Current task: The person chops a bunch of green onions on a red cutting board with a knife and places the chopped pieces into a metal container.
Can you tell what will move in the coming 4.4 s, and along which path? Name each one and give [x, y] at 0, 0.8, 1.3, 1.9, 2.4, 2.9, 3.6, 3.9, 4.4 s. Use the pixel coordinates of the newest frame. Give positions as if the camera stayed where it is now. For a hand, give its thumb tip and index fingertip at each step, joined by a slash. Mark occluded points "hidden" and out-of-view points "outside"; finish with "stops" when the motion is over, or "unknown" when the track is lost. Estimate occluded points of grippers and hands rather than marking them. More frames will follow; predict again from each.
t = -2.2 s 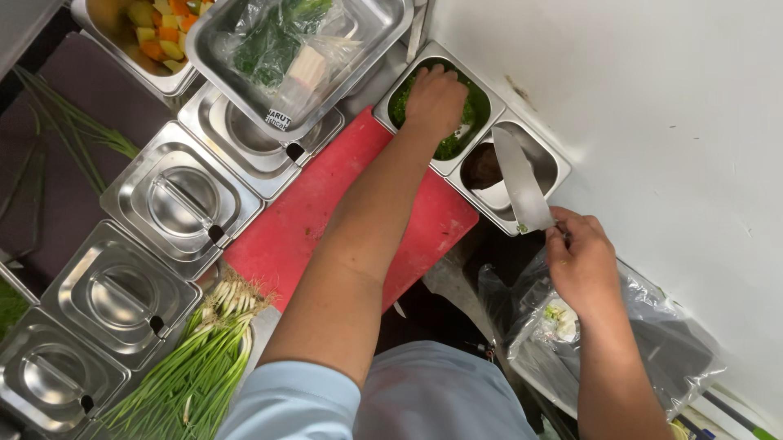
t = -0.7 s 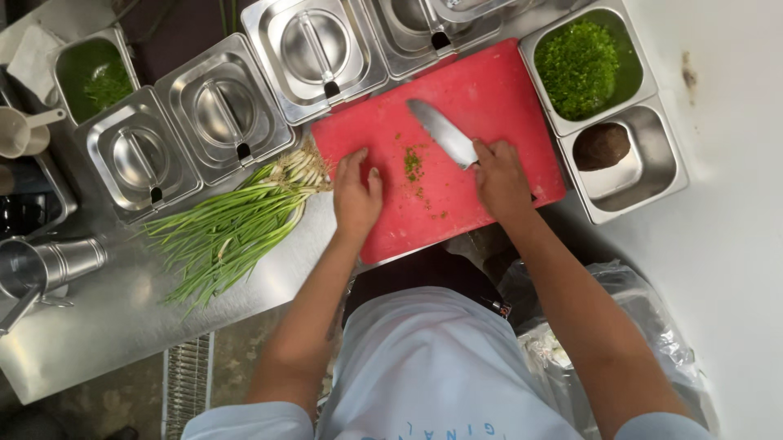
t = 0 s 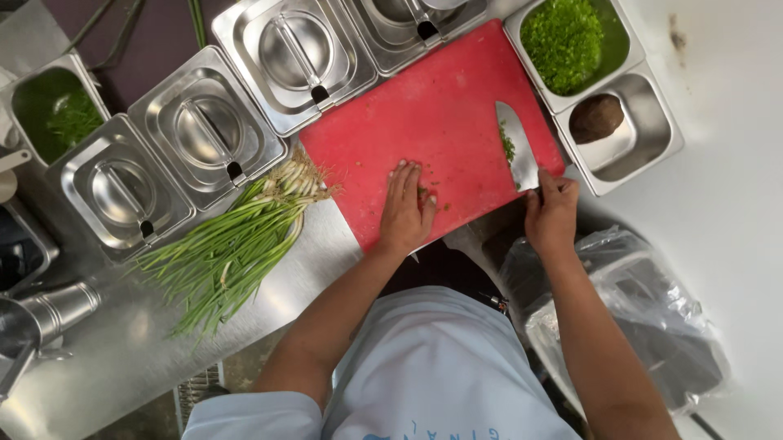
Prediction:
chef's knife with black handle: [522, 164] [419, 166] [614, 122] [576, 201] [485, 179] [504, 82] [500, 61] [457, 86] [400, 119]
left hand: [431, 196]/[416, 165] [442, 172]/[426, 146] [637, 31]/outside [613, 11]/[613, 4] [444, 93]/[438, 91] [294, 244]/[300, 248] [303, 269]/[305, 269] stops
right hand: [532, 194]/[541, 170] [441, 227]/[440, 205] [615, 155]/[642, 127] [582, 236]/[597, 212] [503, 211]/[508, 187] [516, 119]/[518, 102] [519, 93]/[520, 70] [481, 108]/[475, 91] [429, 125]/[415, 108]

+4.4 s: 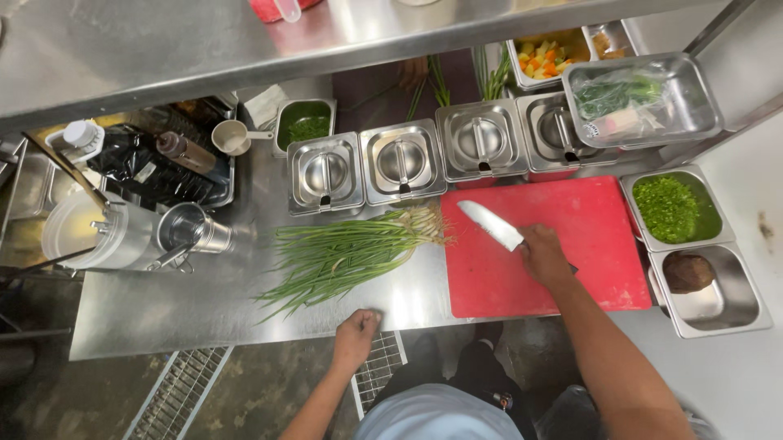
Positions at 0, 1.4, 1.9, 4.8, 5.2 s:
chef's knife with black handle: [503, 233] [594, 276] [489, 292] hidden [662, 409]
left hand: [377, 317]/[374, 320] [372, 312]/[368, 315] [378, 312]/[377, 314] [570, 403]/[571, 385] [391, 245]/[384, 227]
right hand: [524, 246]/[518, 229] [605, 304]/[607, 284] [512, 315]/[509, 295] unknown

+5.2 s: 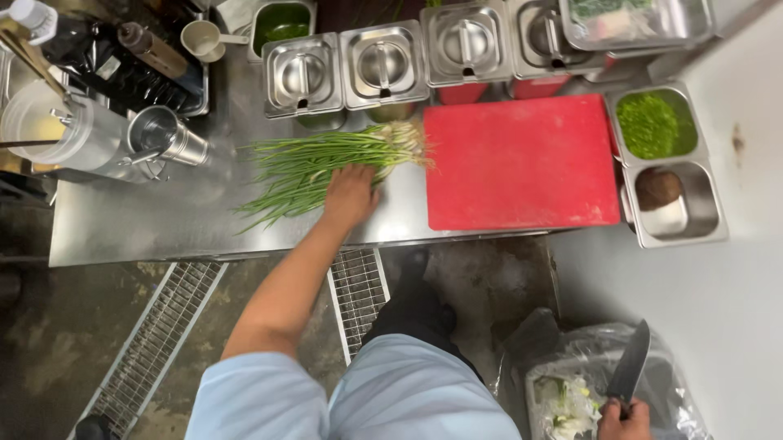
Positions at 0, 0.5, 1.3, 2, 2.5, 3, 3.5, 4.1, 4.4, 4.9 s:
chef's knife with black handle: [626, 373] [555, 282] [547, 231] [448, 156] [511, 184] [506, 195] [510, 198] [513, 202] [515, 203] [517, 207]
bunch of green onions: [333, 165] [331, 128] [319, 140] [327, 136] [336, 140] [335, 146] [333, 143] [335, 144] [334, 148] [337, 153]
left hand: [380, 191]/[375, 171] [377, 167]/[377, 158] [386, 160]/[388, 145] [394, 174]/[396, 164] [398, 175]/[409, 163] [390, 172]/[386, 140] [384, 165]/[380, 143] [389, 159]/[385, 136] [391, 169]/[390, 146] [385, 160]/[387, 144]
right hand: [614, 390]/[618, 394] [548, 306]/[555, 303] [546, 255]/[553, 252] [454, 177]/[460, 174] [506, 207]/[510, 209] [505, 218]/[509, 221] [506, 220]/[510, 223] [508, 225]/[512, 225] [511, 225]/[515, 227] [513, 228]/[517, 229]

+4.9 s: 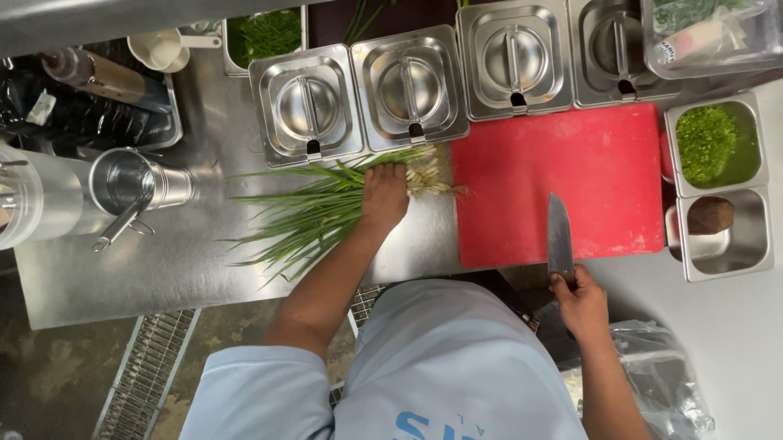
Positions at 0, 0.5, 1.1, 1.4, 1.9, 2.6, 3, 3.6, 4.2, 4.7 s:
chef's knife with black handle: [559, 248] [559, 248] [623, 218] [621, 228] [603, 222] [590, 237] [592, 250] [603, 247] [618, 258] [611, 259]
bunch of green onions: [349, 203] [353, 193] [480, 183] [487, 183] [490, 196] [506, 195] [510, 194] [581, 196] [500, 189] [503, 191]
left hand: [402, 192]/[403, 172] [408, 203]/[400, 168] [554, 186]/[559, 164] [508, 209]/[510, 149] [516, 210]/[511, 162] [488, 220]/[489, 201] [482, 213]/[487, 200] [546, 164]/[550, 152] [571, 215]/[581, 182] [548, 147]/[542, 142]
right hand: [555, 275]/[558, 273] [560, 275]/[565, 271] [608, 246]/[613, 249] [607, 251]/[608, 252] [595, 253]/[602, 247] [589, 270]/[598, 269] [589, 279]/[594, 270] [599, 279]/[603, 276] [610, 290]/[614, 288] [605, 290]/[607, 288]

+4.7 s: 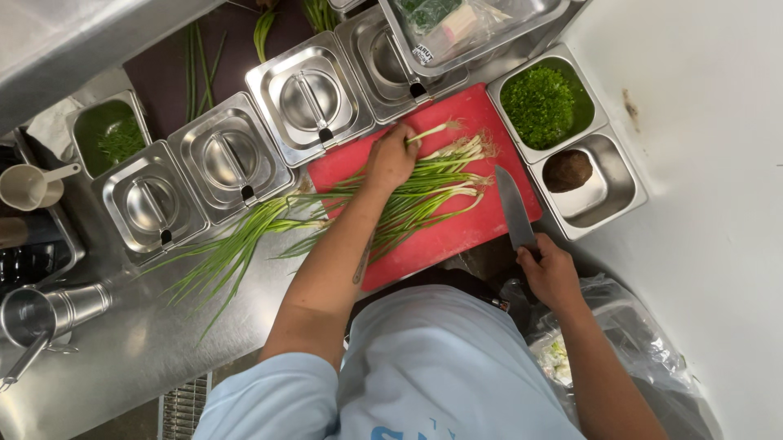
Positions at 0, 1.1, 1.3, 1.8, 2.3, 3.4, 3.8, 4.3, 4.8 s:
chef's knife with black handle: [516, 218] [524, 219] [525, 222] [519, 221] [532, 225] [541, 234] stops
bunch of green onions: [401, 196] [405, 203] [404, 212] [400, 210] [398, 208] [412, 198] [412, 207] [397, 197] [400, 207]
left hand: [417, 143]/[411, 141] [414, 180]/[408, 166] [334, 192]/[321, 170] [415, 177]/[411, 166] [373, 173]/[364, 166] [427, 154]/[425, 139] [418, 195]/[419, 183] [447, 188]/[441, 172] [461, 207]/[457, 193]
right hand: [521, 249]/[525, 246] [527, 252]/[531, 247] [529, 250]/[532, 245] [525, 251]/[527, 243] [536, 255]/[539, 250] [544, 262]/[548, 256] [541, 254]/[543, 249] [544, 261]/[546, 258] [542, 258]/[544, 252]

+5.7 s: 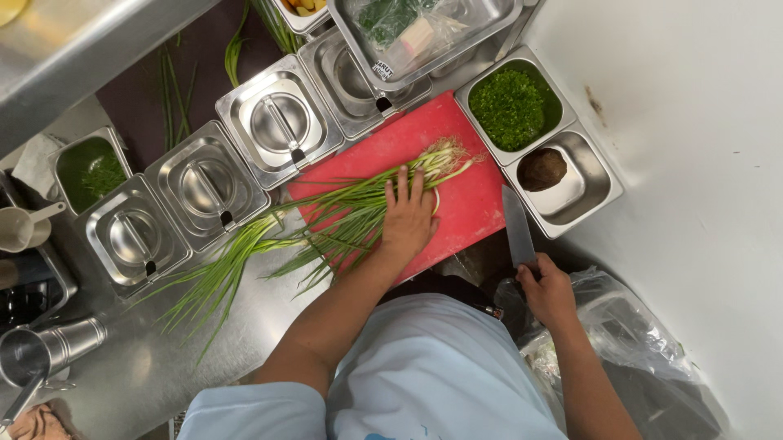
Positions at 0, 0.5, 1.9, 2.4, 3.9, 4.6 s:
chef's knife with black handle: [517, 237] [520, 229] [503, 217] [515, 231] [518, 239] [474, 225]
bunch of green onions: [369, 205] [368, 200] [375, 218] [386, 209] [382, 205] [392, 212]
left hand: [437, 217]/[426, 186] [439, 194]/[425, 149] [441, 212]/[440, 182] [465, 192]/[463, 181] [450, 157]/[444, 148] [424, 227]/[397, 180]
right hand: [521, 267]/[524, 262] [525, 261]/[528, 257] [506, 249]/[511, 248] [517, 262]/[520, 258] [523, 268]/[526, 262] [486, 253]/[492, 245]

